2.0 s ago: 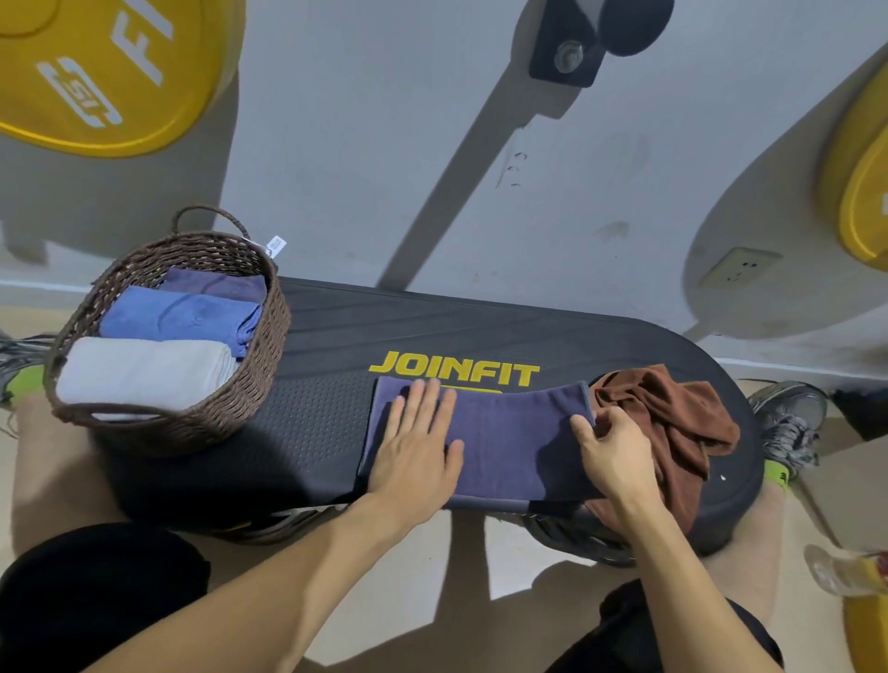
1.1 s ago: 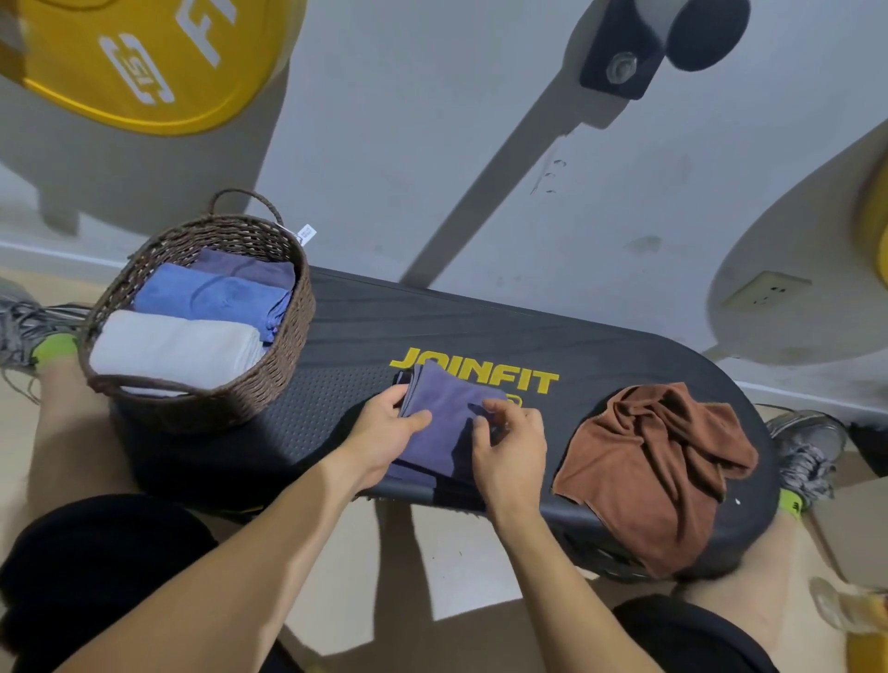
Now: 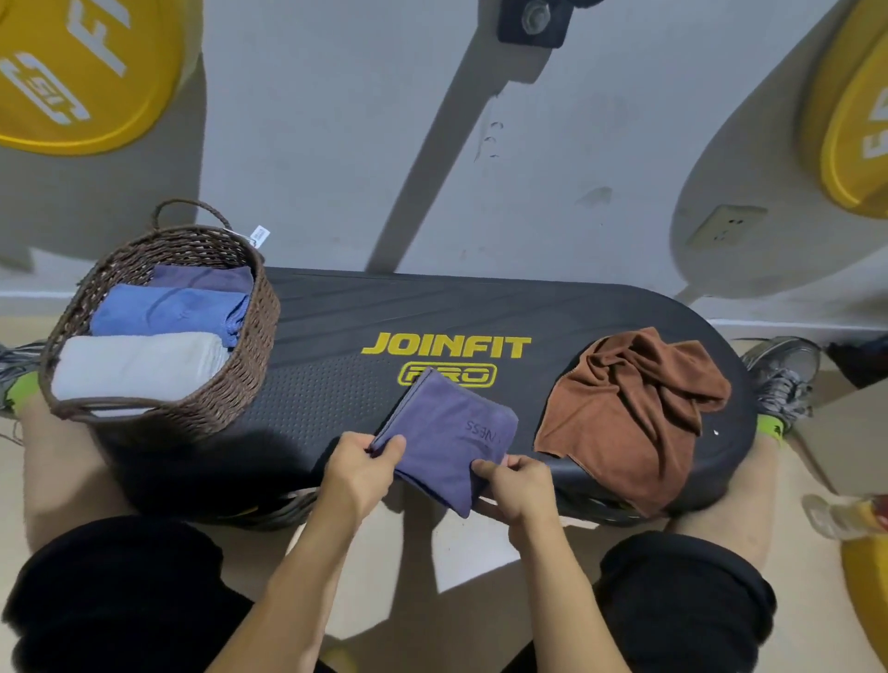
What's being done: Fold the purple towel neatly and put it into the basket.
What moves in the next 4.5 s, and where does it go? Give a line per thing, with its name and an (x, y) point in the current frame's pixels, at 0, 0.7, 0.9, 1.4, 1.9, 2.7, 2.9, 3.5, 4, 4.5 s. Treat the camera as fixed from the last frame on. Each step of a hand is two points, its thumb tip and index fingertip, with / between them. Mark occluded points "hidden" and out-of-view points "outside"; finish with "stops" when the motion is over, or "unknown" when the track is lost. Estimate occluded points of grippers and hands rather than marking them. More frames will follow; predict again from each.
purple towel: (447, 438) (436, 431) (442, 433) (435, 436) (432, 418) (433, 416) (438, 412) (304, 331) (194, 257) (189, 265)
left hand: (404, 440)/(382, 465) (429, 502)/(422, 468) (420, 516)/(414, 472) (395, 444)/(376, 450) (388, 399)/(372, 419) (403, 396)/(385, 413) (415, 391)/(407, 399) (249, 296)/(270, 279) (138, 247)/(131, 231) (151, 259)/(134, 255)
right hand: (474, 469)/(486, 470) (457, 497)/(456, 449) (488, 478)/(475, 442) (472, 475)/(469, 438) (478, 399)/(486, 414) (472, 400)/(485, 414) (477, 401)/(486, 420) (314, 356)/(323, 341) (197, 244)/(222, 231) (205, 265)/(205, 262)

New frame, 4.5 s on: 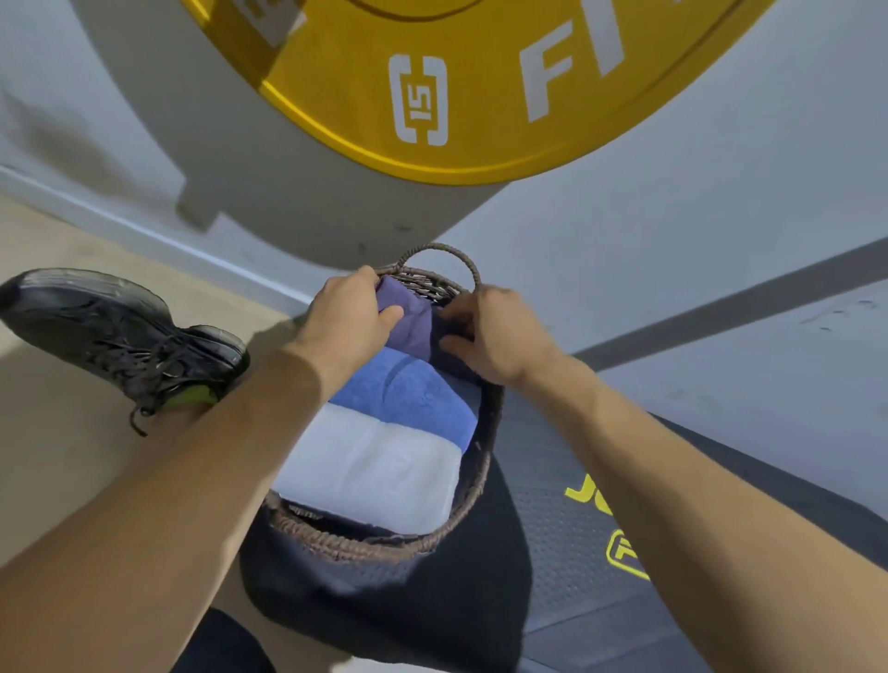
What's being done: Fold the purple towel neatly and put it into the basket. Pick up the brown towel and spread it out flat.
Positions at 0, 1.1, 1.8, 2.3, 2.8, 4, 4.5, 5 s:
left hand: (392, 307)/(370, 292) (392, 357)/(395, 314) outside outside outside outside outside outside
right hand: (452, 339)/(448, 332) (499, 385)/(511, 355) outside outside outside outside outside outside

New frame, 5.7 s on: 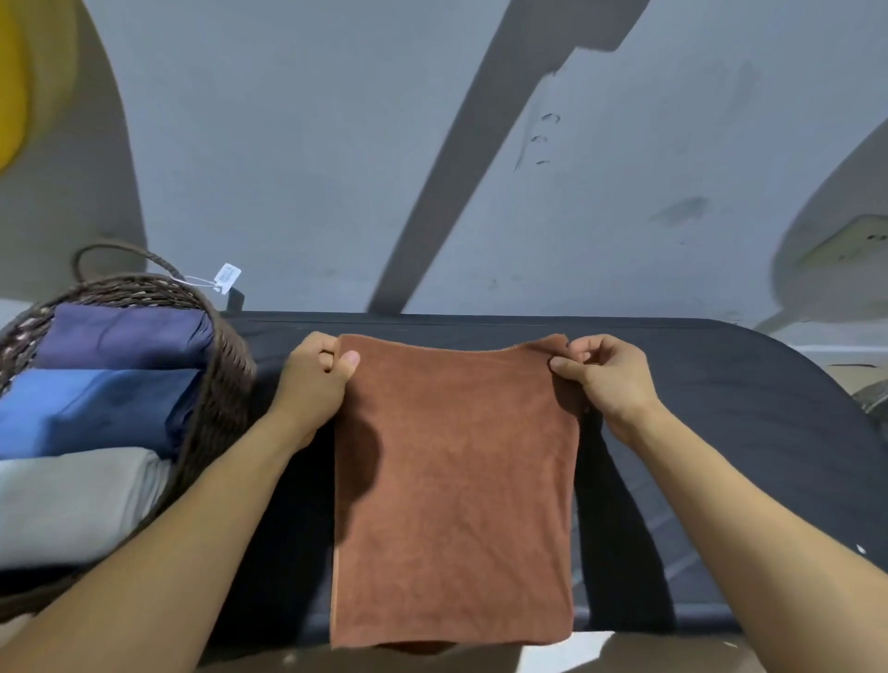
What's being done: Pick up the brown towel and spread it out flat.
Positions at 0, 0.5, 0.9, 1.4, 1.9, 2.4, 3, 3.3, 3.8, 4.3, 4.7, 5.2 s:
brown towel: (455, 493) (443, 478) (446, 481) (442, 497) (445, 508) (460, 506) (464, 499) (450, 489) (445, 485) (441, 479) stops
left hand: (352, 354)/(348, 359) (354, 334)/(330, 319) (416, 576)/(394, 519) (411, 601)/(386, 521) (402, 587)/(381, 515) (403, 590)/(382, 519) (428, 402)/(404, 354) (414, 401)/(382, 352) (406, 388)/(377, 340) (401, 379)/(371, 335) (321, 622)/(302, 624) (312, 658)/(305, 672)
right hand: (550, 363)/(568, 354) (549, 339)/(565, 316) (559, 546)/(575, 540) (519, 610)/(531, 624) (505, 598)/(491, 572) (605, 584)/(633, 595) (532, 415)/(558, 375) (506, 405)/(527, 365) (533, 357)/(535, 329) (475, 398)/(501, 346) (595, 584)/(627, 550) (538, 659)/(549, 648)

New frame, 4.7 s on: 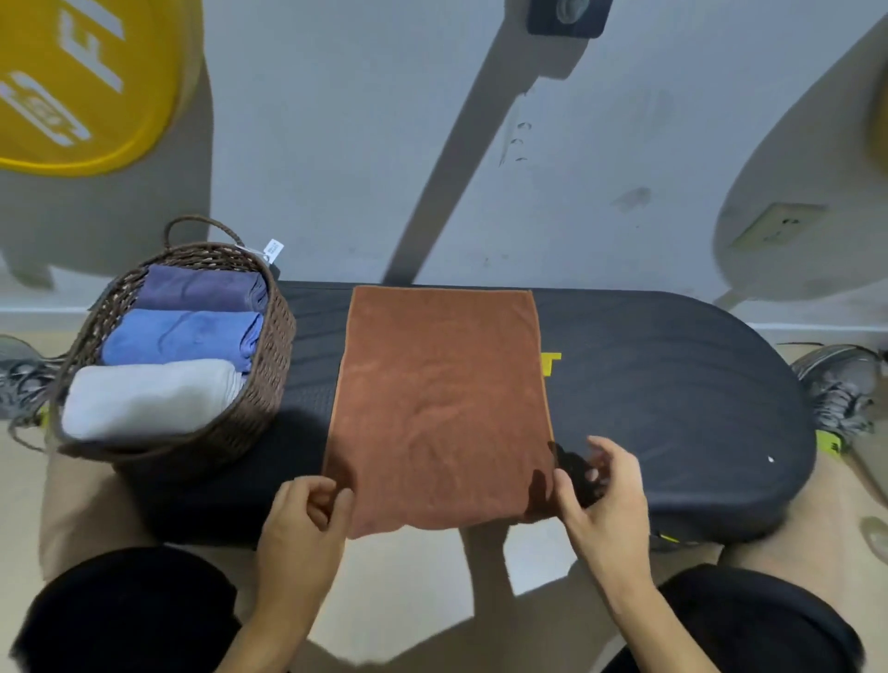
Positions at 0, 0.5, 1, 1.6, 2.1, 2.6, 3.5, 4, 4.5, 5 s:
brown towel: (441, 409) (442, 414) (443, 438) (444, 410) (444, 411) (445, 418) (438, 427) (442, 392) stops
left hand: (350, 496)/(337, 494) (341, 531)/(335, 544) (346, 528)/(339, 543) (324, 446)/(313, 432) (365, 541)/(344, 515) (363, 525)/(346, 532) (397, 481)/(394, 494) (341, 299)/(337, 321) (356, 287)/(348, 308) (344, 282)/(340, 302)
right hand: (557, 471)/(580, 445) (515, 536)/(524, 534) (533, 569)/(552, 566) (566, 434)/(562, 435) (466, 536)/(476, 506) (428, 534)/(449, 508) (396, 587)/(401, 522) (560, 458)/(571, 471) (524, 287)/(524, 311) (530, 293)/(534, 307)

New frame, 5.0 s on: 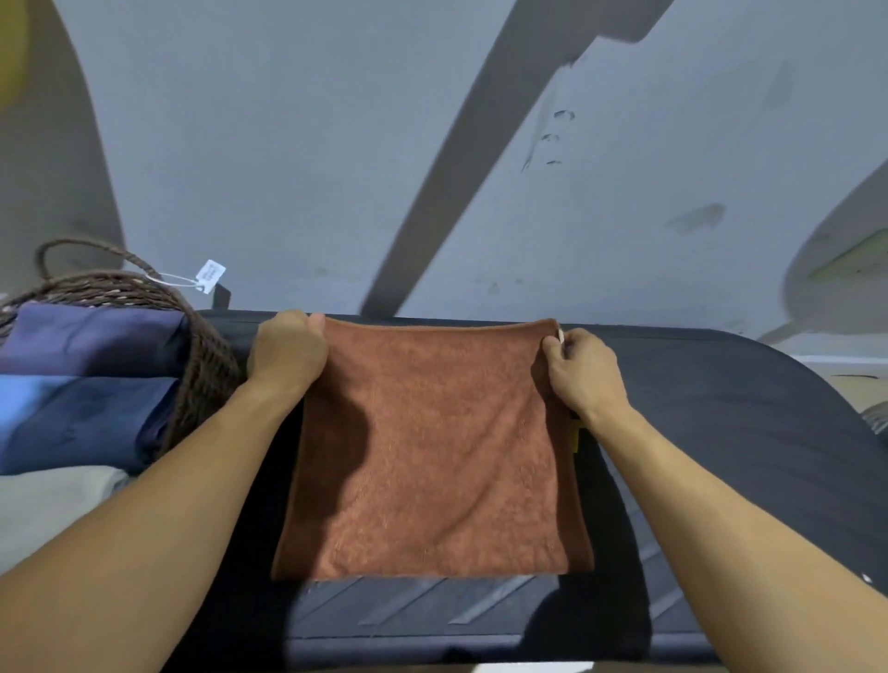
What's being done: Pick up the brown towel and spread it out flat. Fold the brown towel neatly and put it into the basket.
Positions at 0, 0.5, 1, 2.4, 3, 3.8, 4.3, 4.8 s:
brown towel: (437, 451) (440, 455) (443, 476) (419, 563) (413, 551) (429, 545) (433, 529) (438, 531)
left hand: (309, 314)/(305, 339) (302, 510)/(269, 497) (288, 566)/(279, 571) outside outside outside/(417, 666) (394, 648)/(405, 649) (277, 635)/(308, 639)
right hand: (552, 334)/(556, 351) (601, 512)/(608, 520) (591, 567)/(594, 584) (321, 411)/(333, 401) (299, 391)/(310, 370) outside/(538, 644) (582, 617)/(582, 622) (585, 604)/(607, 621)

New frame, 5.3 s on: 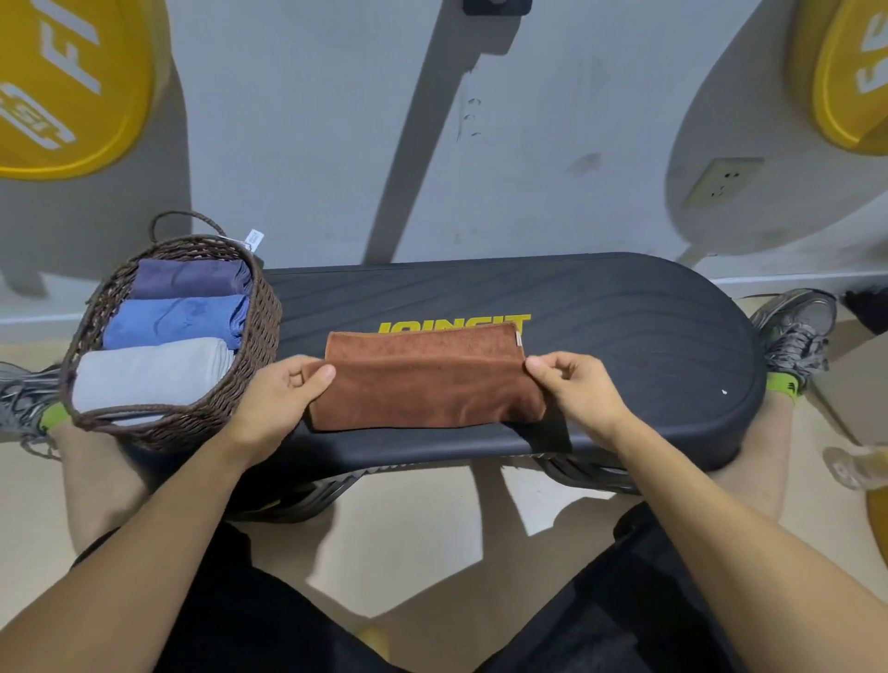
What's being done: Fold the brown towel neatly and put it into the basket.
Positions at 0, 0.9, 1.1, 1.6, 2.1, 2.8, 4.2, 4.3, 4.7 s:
brown towel: (427, 379) (425, 366) (422, 367) (427, 410) (429, 411) (430, 406) (447, 407) (422, 405) (417, 410)
left hand: (328, 373)/(336, 373) (334, 350)/(308, 354) (337, 390)/(325, 396) (327, 417)/(305, 406) (436, 415)/(413, 369) (436, 415)/(415, 371) (431, 363)/(449, 366) (419, 364)/(448, 368) (392, 401)/(392, 400)
right hand: (525, 364)/(524, 377) (509, 344)/(530, 354) (504, 385)/(523, 392) (525, 429)/(538, 441) (498, 397)/(523, 390) (495, 363)/(494, 373) (465, 361)/(469, 356) (428, 378)/(426, 369) (433, 407)/(441, 381)

